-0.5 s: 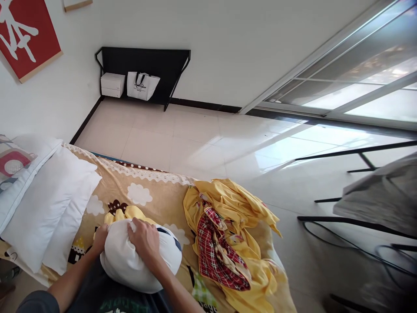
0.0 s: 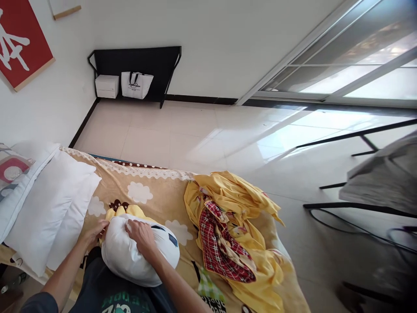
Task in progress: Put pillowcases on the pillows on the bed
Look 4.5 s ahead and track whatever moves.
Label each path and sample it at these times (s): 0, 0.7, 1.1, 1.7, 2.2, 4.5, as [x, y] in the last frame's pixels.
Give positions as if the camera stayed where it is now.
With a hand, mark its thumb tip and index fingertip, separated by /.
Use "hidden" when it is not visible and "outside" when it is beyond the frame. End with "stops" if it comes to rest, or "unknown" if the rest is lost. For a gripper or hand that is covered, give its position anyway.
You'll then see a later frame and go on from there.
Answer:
white pillow insert: [138, 251] [143, 270] [141, 276] [137, 280] [136, 275] [152, 263]
yellow bunny pillowcase: [125, 212] [135, 223] [134, 228] [136, 233] [134, 229] hidden
left hand: [113, 226]/[110, 230] [120, 237]/[121, 236] [110, 247]/[110, 247] [112, 240]/[118, 235] [108, 250]/[105, 254] unknown
right hand: [128, 227]/[129, 229] [134, 244]/[132, 245] [135, 245]/[135, 248] [127, 256]/[127, 257] [128, 243]/[128, 245] [142, 244]/[140, 249]

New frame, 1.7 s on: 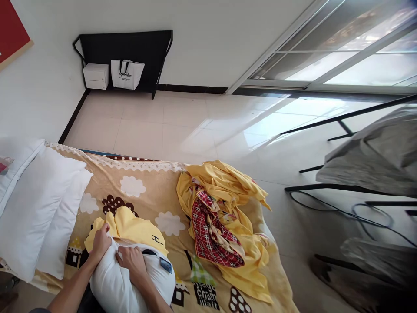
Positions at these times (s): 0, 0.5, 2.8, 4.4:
white pillow insert: [130, 278] [129, 273] [144, 262] [133, 275]
left hand: [104, 239]/[111, 232] [100, 250]/[96, 254] unknown
right hand: [119, 254]/[119, 255] [120, 241]/[120, 243] [133, 242]/[131, 247] [138, 250]/[136, 230]

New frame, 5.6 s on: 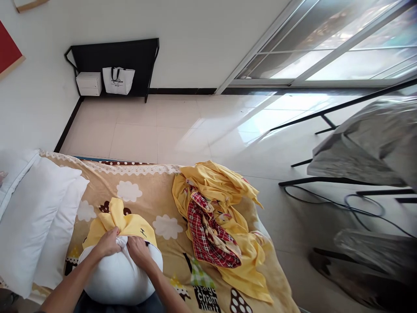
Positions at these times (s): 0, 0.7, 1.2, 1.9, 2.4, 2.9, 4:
white pillow insert: [121, 271] [109, 259] [109, 255] [107, 240] [116, 244] [118, 246] [115, 243]
yellow bunny pillowcase: [122, 224] [119, 215] [121, 212] [124, 207] [127, 202] [123, 204] [101, 201]
left hand: [117, 248]/[119, 237] [111, 226]/[111, 224] [104, 218]/[105, 217] [101, 207]/[101, 207] [104, 218]/[107, 218] [104, 227]/[104, 228] [88, 234]/[93, 231]
right hand: [130, 241]/[126, 243] [120, 246]/[117, 243] [129, 246]/[130, 232] [122, 244]/[118, 230] [108, 254]/[104, 232] [106, 250]/[108, 231] [129, 222]/[128, 211]

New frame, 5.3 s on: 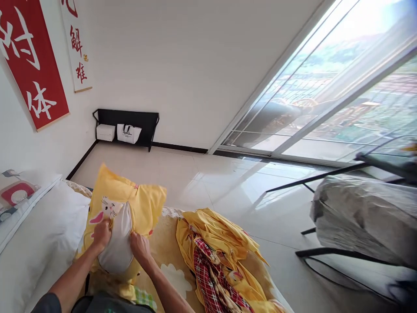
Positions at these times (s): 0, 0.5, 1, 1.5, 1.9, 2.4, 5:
white pillow insert: [119, 242] [123, 251] [141, 244] [139, 251] [137, 258] [138, 251] [136, 267]
yellow bunny pillowcase: [127, 209] [133, 219] [143, 244] [138, 239] [140, 247] [139, 241] [133, 269]
left hand: [102, 225]/[106, 224] [109, 217]/[114, 216] [124, 250]/[128, 239] [130, 236]/[131, 227] [131, 241]/[131, 230] [132, 236]/[133, 226] [115, 261]/[121, 258]
right hand: [138, 239]/[135, 243] [143, 251]/[137, 251] [147, 273]/[146, 268] [145, 246]/[145, 236] [145, 261]/[144, 254] [147, 257]/[146, 247] [165, 275]/[167, 264]

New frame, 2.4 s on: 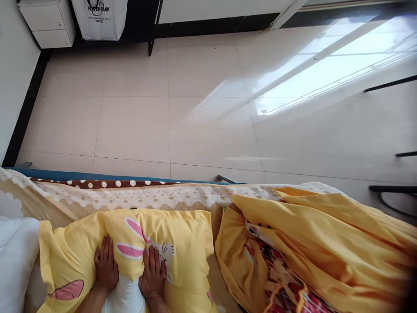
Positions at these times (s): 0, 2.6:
white pillow insert: [126, 292] outside
yellow bunny pillowcase: [128, 256] outside
left hand: [113, 259]/[112, 243] outside
right hand: [144, 268]/[142, 248] outside

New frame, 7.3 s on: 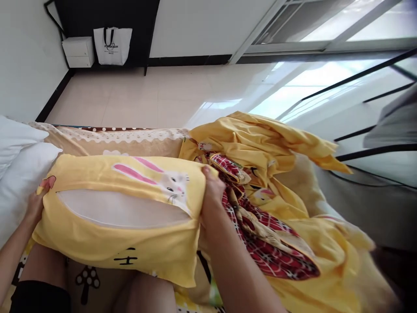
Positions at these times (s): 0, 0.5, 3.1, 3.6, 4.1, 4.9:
white pillow insert: [121, 210] [95, 187] [104, 210] [110, 217] [102, 205] [100, 206]
yellow bunny pillowcase: [121, 217] [93, 195] [98, 195] [103, 197] [98, 198] [91, 197]
left hand: [50, 182]/[49, 182] [42, 188]/[42, 180] [142, 238]/[143, 244] [158, 251]/[162, 254] [121, 217]/[117, 235] [106, 249]/[101, 249]

